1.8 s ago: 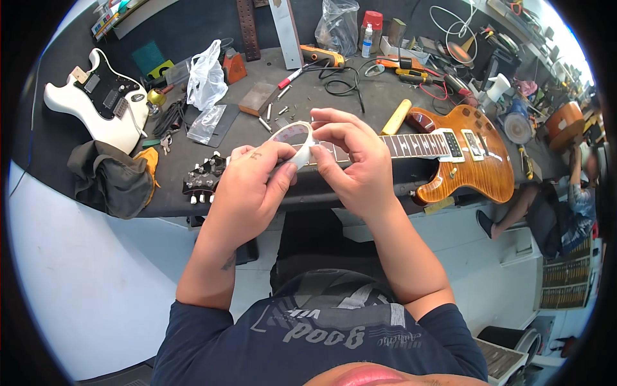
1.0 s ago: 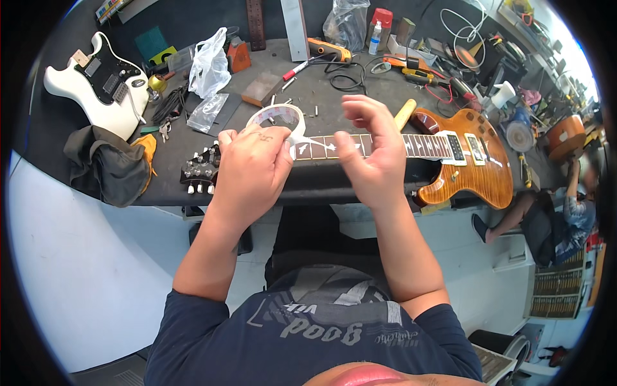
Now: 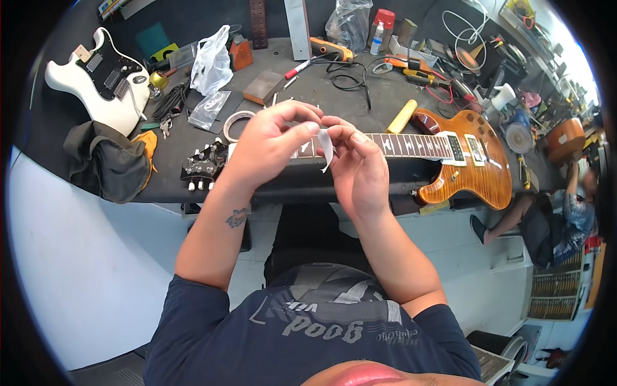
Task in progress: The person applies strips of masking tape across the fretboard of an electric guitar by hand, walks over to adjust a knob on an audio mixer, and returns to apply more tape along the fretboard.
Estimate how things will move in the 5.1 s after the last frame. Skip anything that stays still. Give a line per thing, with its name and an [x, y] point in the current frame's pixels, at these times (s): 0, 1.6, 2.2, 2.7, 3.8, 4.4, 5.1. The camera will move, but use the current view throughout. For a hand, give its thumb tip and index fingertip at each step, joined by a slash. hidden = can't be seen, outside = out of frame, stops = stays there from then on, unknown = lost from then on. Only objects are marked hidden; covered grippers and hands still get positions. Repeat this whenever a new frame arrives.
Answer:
strip of white masking tape: [326, 148] [303, 146] [304, 147] [303, 146] [301, 149] [296, 154] [297, 146]
left hand: [309, 121]/[314, 123] [295, 129]/[300, 131] [298, 128]/[299, 135] [303, 127]/[301, 134] [299, 128]/[298, 119] [301, 137]/[290, 146] [300, 161]/[291, 142]
right hand: [358, 134]/[328, 128] [311, 164]/[306, 157] [310, 165]/[306, 158] [308, 162]/[306, 157] [332, 188]/[337, 173] [327, 194]/[333, 190] [323, 192]/[334, 191]

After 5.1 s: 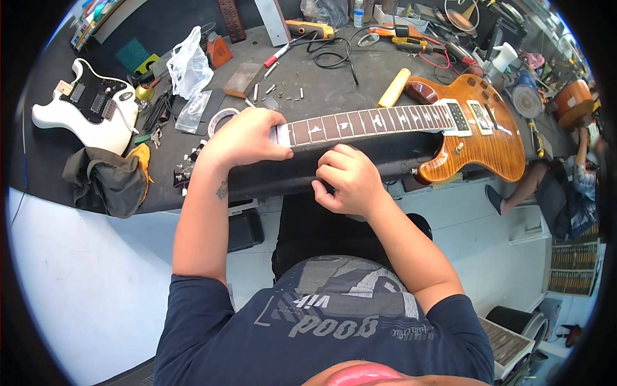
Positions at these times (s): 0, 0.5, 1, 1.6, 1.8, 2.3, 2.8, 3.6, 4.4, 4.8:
roll of white masking tape: [225, 124] [225, 124] [225, 124] [228, 122] [247, 101] [285, 126] [297, 128] [282, 122] [227, 120] [227, 120]
strip of white masking tape: hidden hidden hidden hidden hidden hidden hidden hidden [329, 141] [293, 130]
left hand: [288, 151]/[278, 133] [282, 144]/[279, 135] [310, 138]/[306, 131] [222, 138]/[224, 129] [246, 124]/[247, 114] [303, 157]/[309, 123] [299, 156]/[298, 138] [300, 143]/[302, 134] [320, 124]/[321, 120] [287, 108]/[288, 111]
right hand: [317, 181]/[328, 178] [318, 178]/[328, 176] [319, 175]/[327, 174] [318, 170]/[327, 173] [325, 161]/[331, 159] [314, 141]/[320, 121] [344, 134]/[351, 127] [306, 146]/[313, 132] [368, 124]/[331, 116] [316, 143]/[312, 116]

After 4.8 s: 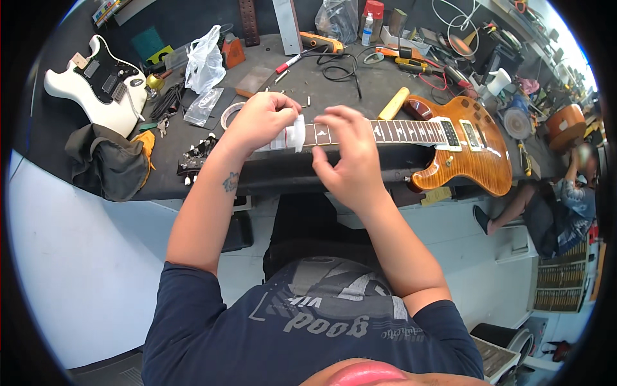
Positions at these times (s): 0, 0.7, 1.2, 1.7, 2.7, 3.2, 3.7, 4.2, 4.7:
left hand: [296, 112]/[297, 115] [296, 119]/[290, 123] [297, 120]/[291, 124] [297, 120]/[291, 125] [300, 119]/[292, 124] [298, 121]/[289, 127] [293, 124]/[290, 118] [295, 129]/[294, 126] [293, 124]/[294, 118]
right hand: [321, 145]/[321, 120] [304, 153]/[305, 147] [307, 155]/[306, 148] [307, 156]/[306, 148] [305, 155]/[301, 148] stops

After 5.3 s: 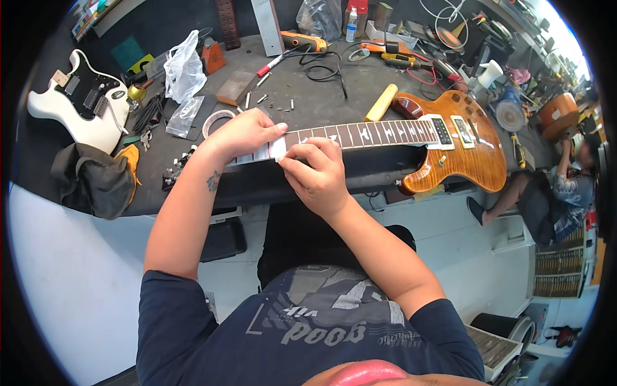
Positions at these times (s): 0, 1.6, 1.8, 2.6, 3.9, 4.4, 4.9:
roll of white masking tape: [220, 126] [225, 126] [221, 123] [310, 168] [318, 195] [318, 188] [284, 156]
left hand: [283, 131]/[273, 145] [219, 122]/[228, 104] [209, 139]/[215, 130] [317, 196]/[321, 162] [326, 223]/[345, 180] [304, 200]/[308, 191] [299, 178]/[299, 173]

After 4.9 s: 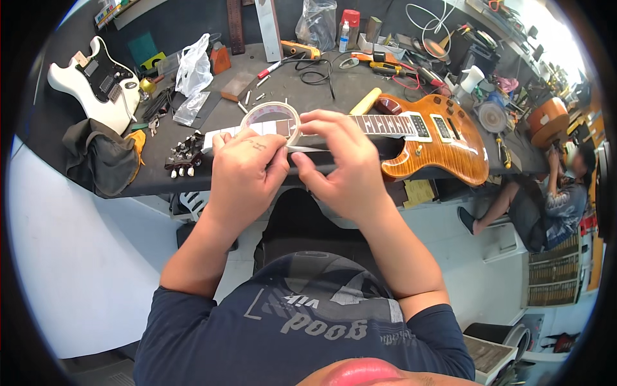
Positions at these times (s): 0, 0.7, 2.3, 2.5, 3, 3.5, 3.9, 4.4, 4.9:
roll of white masking tape: [271, 126] [223, 95] [209, 122] stops
strip of white masking tape: [308, 150] [320, 142] [280, 127] [279, 126] [279, 127] stops
left hand: [284, 150]/[284, 146] [229, 100]/[230, 96] [281, 117]/[283, 119] [280, 118]/[282, 121] [280, 119]/[281, 122] [279, 120]/[280, 124] [280, 119]/[281, 124] [280, 119]/[281, 124] [278, 120]/[280, 111]
right hand: [300, 156]/[307, 127] [330, 132]/[324, 125] [291, 142]/[288, 136] [291, 143]/[287, 136] [291, 144]/[287, 138] [291, 146]/[285, 134] [307, 147]/[289, 133] [296, 139]/[284, 123] [314, 159]/[318, 143]

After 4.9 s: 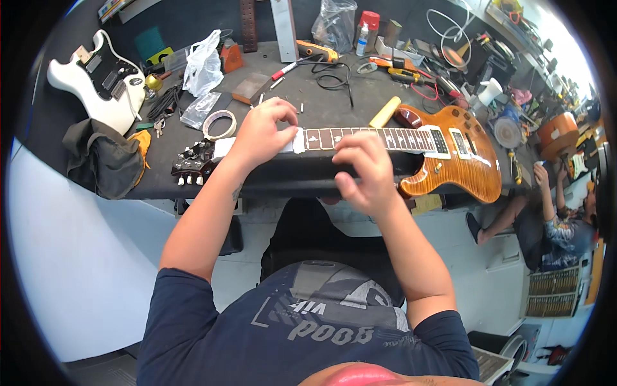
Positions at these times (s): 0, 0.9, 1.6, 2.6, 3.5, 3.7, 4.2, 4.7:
roll of white masking tape: [220, 125] [220, 125] [220, 125] [226, 122] [315, 151] [315, 148] [311, 147] [322, 155]
left hand: [294, 127]/[296, 117] [289, 137]/[284, 139] [292, 151]/[292, 130] [213, 134]/[216, 127] [286, 179]/[301, 170] [293, 180]/[308, 169] [293, 181]/[308, 170] [304, 192]/[320, 181]
right hand: [333, 174]/[338, 157] [301, 195]/[312, 185] [311, 192]/[320, 181] [314, 186]/[322, 181] [346, 161]/[354, 147] [340, 167]/[351, 152] [340, 169]/[350, 162] [358, 171]/[367, 168]

